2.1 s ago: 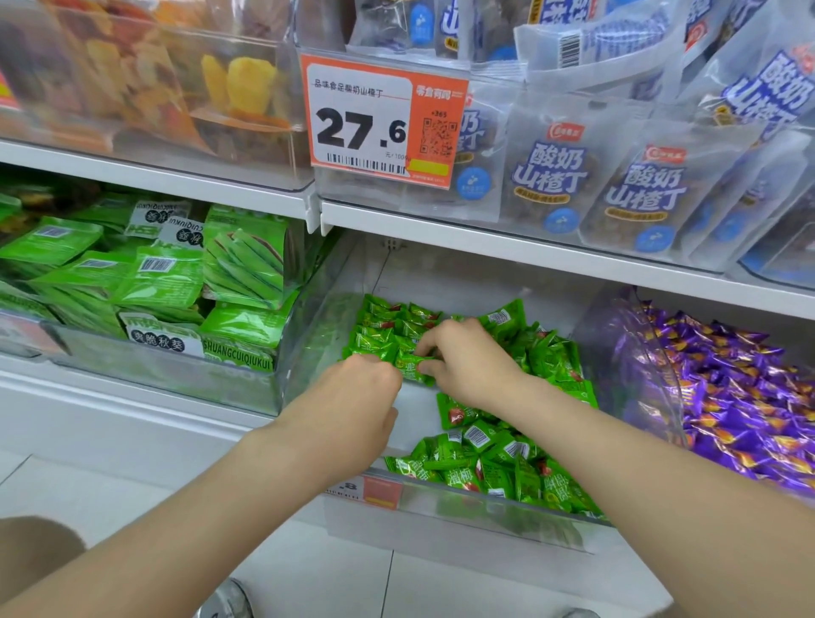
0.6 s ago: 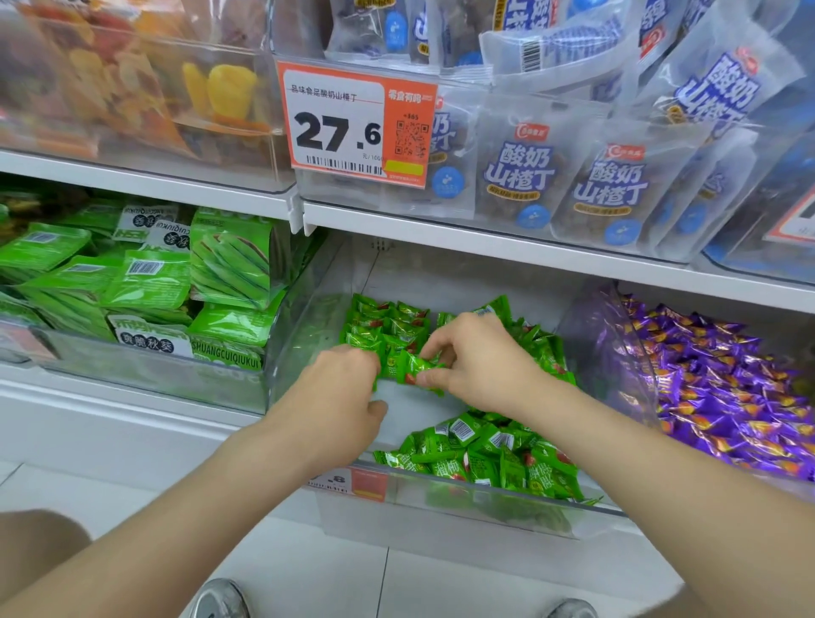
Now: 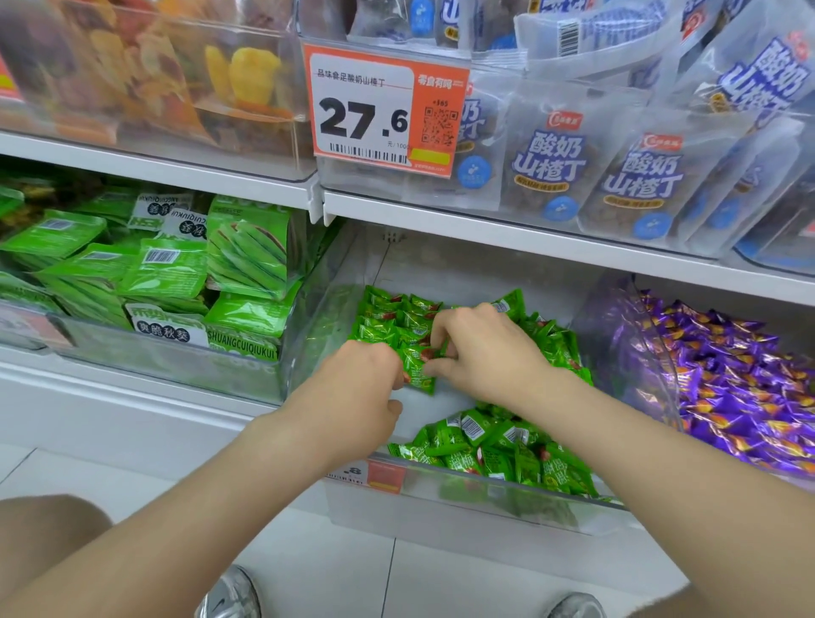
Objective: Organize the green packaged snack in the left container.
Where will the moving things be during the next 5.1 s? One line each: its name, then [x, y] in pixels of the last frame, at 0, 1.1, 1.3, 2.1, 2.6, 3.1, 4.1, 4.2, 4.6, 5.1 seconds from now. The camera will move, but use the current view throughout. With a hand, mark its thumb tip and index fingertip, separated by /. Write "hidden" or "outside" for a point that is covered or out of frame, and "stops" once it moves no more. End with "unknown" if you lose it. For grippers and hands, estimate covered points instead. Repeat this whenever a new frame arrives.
small green snack packet: hidden [429, 373] [418, 375] [402, 369] hidden hidden hidden hidden hidden hidden
small green snack packet: hidden [414, 446] [414, 446] [414, 446] [414, 450] [426, 400] [367, 416] [367, 417] hidden hidden
small green snack packet: hidden hidden hidden hidden hidden [451, 447] [451, 447] [451, 447] [451, 447] [431, 391]
left hand: [399, 396]/[396, 385] [405, 364]/[414, 354] [362, 373]/[380, 371] [383, 399]/[366, 417] [440, 445]/[423, 419] [442, 426]/[437, 398] [364, 380]/[374, 377] [368, 381]/[376, 377] [377, 383]/[386, 379] [408, 378]/[416, 367]
right hand: [422, 369]/[436, 349] [433, 377]/[448, 371] [425, 388]/[437, 377] [404, 383]/[415, 369] [455, 353]/[456, 362] [483, 354]/[465, 354] [395, 396]/[408, 386] [402, 396]/[412, 384] [431, 438]/[425, 411] [421, 417]/[430, 386]

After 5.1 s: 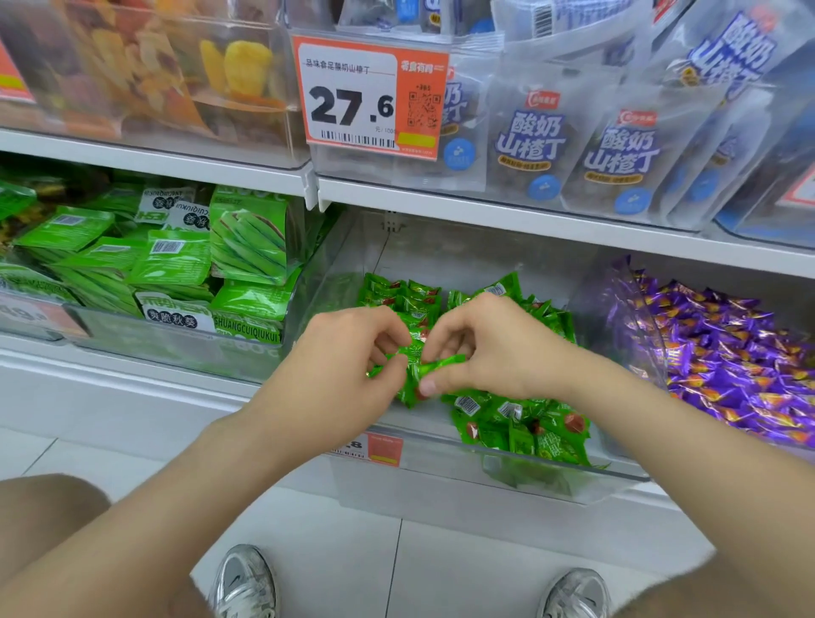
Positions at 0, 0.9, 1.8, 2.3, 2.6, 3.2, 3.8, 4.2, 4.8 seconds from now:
small green snack packet: [430, 373] [406, 387] hidden hidden hidden hidden hidden hidden hidden
small green snack packet: hidden hidden [471, 378] [442, 363] [433, 367] [395, 361] [383, 354] [382, 353] [403, 374]
small green snack packet: hidden hidden hidden [420, 417] [420, 417] [420, 417] [432, 421] [405, 413] [401, 413]
left hand: [403, 355]/[412, 345] [361, 356]/[380, 350] [422, 368]/[430, 367] [431, 356]/[432, 344] [414, 353]/[425, 347] [393, 355]/[387, 337] [386, 351]/[375, 331] [379, 346]/[372, 326] [395, 363]/[400, 347]
right hand: [417, 392]/[426, 364] [403, 391]/[411, 376] [462, 384]/[474, 384] [454, 338]/[445, 345] [440, 377]/[439, 357] [445, 383]/[428, 373] [428, 433]/[422, 400] [411, 418]/[411, 401] [414, 377]/[411, 359]

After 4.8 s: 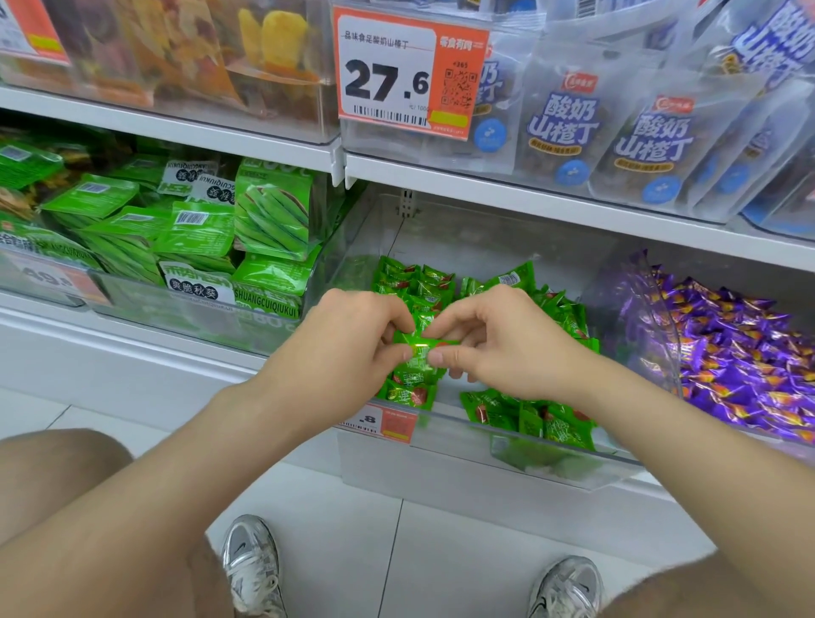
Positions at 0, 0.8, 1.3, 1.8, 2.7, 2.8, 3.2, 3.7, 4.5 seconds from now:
small green snack packet: hidden [537, 383] [513, 368] [464, 356] hidden hidden hidden hidden hidden
small green snack packet: hidden hidden hidden hidden [455, 370] [452, 356] [443, 336] [448, 314] [480, 289]
left hand: [412, 342]/[417, 327] [434, 370]/[430, 374] [475, 396]/[468, 375] [471, 338]/[451, 363] [413, 334]/[427, 329] [439, 332]/[449, 319] [447, 330]/[443, 316] [435, 296]/[442, 283] [470, 287]/[471, 276]
right hand: [430, 357]/[427, 340] [543, 408]/[501, 403] [511, 348]/[513, 341] [456, 375]/[459, 343] [451, 361]/[443, 357] [453, 358]/[450, 357] [481, 303]/[479, 309] [453, 317]/[480, 294] [506, 387]/[517, 399]

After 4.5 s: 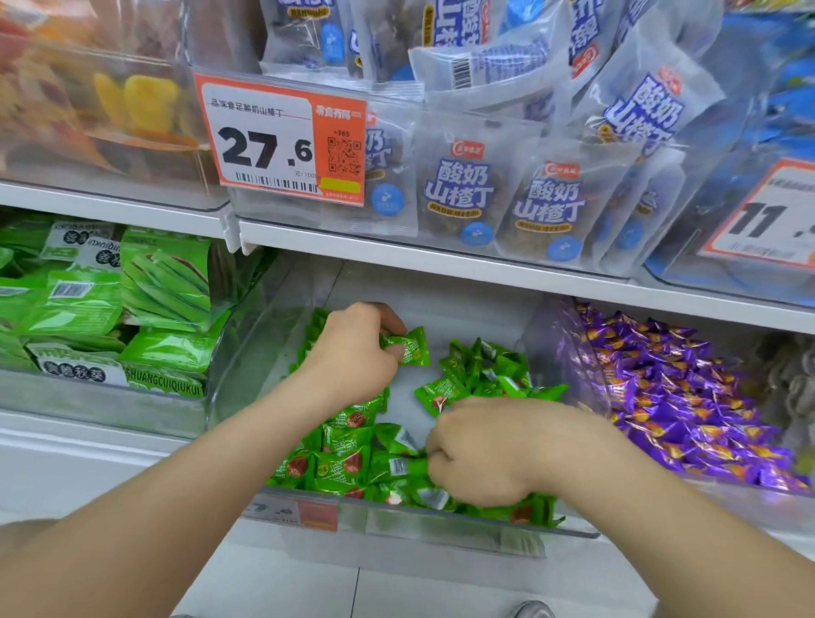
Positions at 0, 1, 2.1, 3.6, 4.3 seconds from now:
small green snack packet: hidden hidden hidden [393, 401] [374, 372]
left hand: [401, 341]/[402, 329] [383, 370]/[366, 344] [424, 405]/[415, 392] [357, 401]/[359, 389] [350, 407]/[364, 375]
right hand: [439, 455]/[455, 464] [435, 345]/[424, 325] [487, 381]/[496, 385] [398, 408]/[407, 397] [394, 387]/[379, 374]

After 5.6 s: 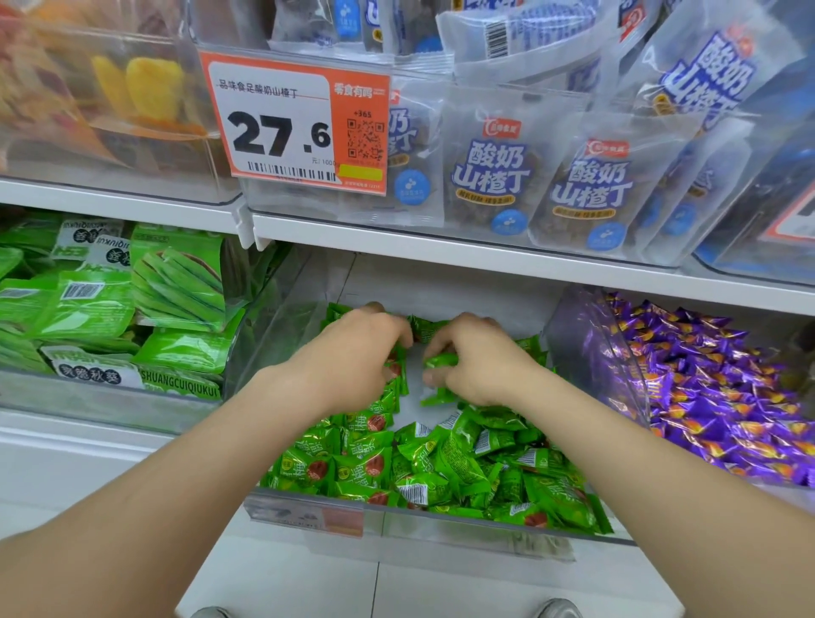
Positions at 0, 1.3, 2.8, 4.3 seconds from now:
small green snack packet: [441, 371] [426, 336] hidden hidden
small green snack packet: hidden hidden [440, 342] [435, 358]
left hand: [393, 374]/[410, 341] [398, 384]/[388, 354] [418, 344]/[416, 334] [407, 374]/[413, 371]
right hand: [421, 377]/[426, 356] [447, 346]/[435, 327] [446, 345]/[461, 338] [472, 383]/[478, 344]

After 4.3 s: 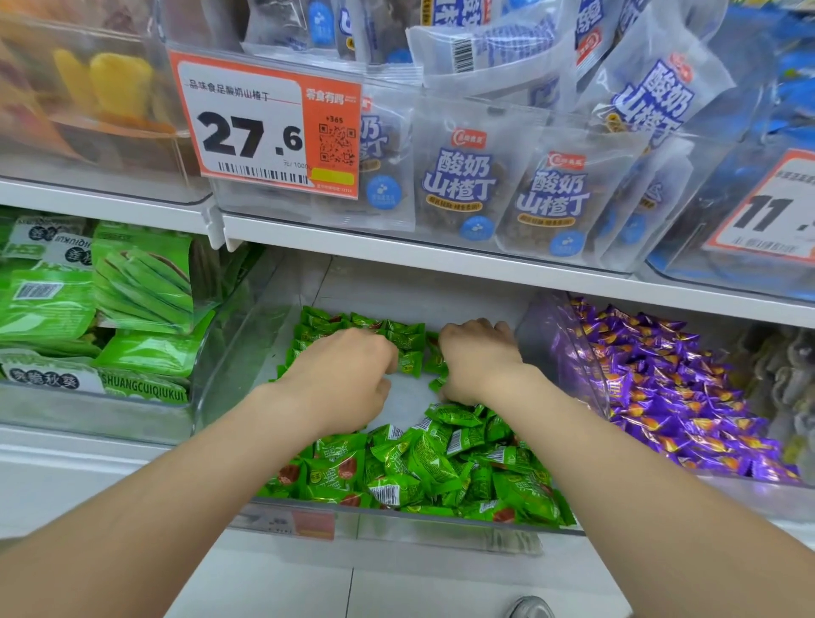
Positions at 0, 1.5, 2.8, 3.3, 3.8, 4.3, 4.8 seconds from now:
small green snack packet: [409, 361] [391, 361] hidden hidden hidden hidden hidden
small green snack packet: hidden hidden [426, 352] [414, 370] [400, 374] [401, 378] [394, 382]
left hand: [381, 377]/[387, 373] [345, 379]/[360, 364] [419, 361]/[415, 342] [361, 369]/[374, 348] [366, 392]/[361, 370] [368, 399]/[360, 371] [359, 394]/[363, 366]
right hand: [446, 385]/[452, 347] [407, 369]/[417, 352] [421, 332]/[419, 355] [417, 381]/[428, 361] [407, 387]/[402, 361] [413, 380]/[404, 355] [407, 381]/[414, 355]

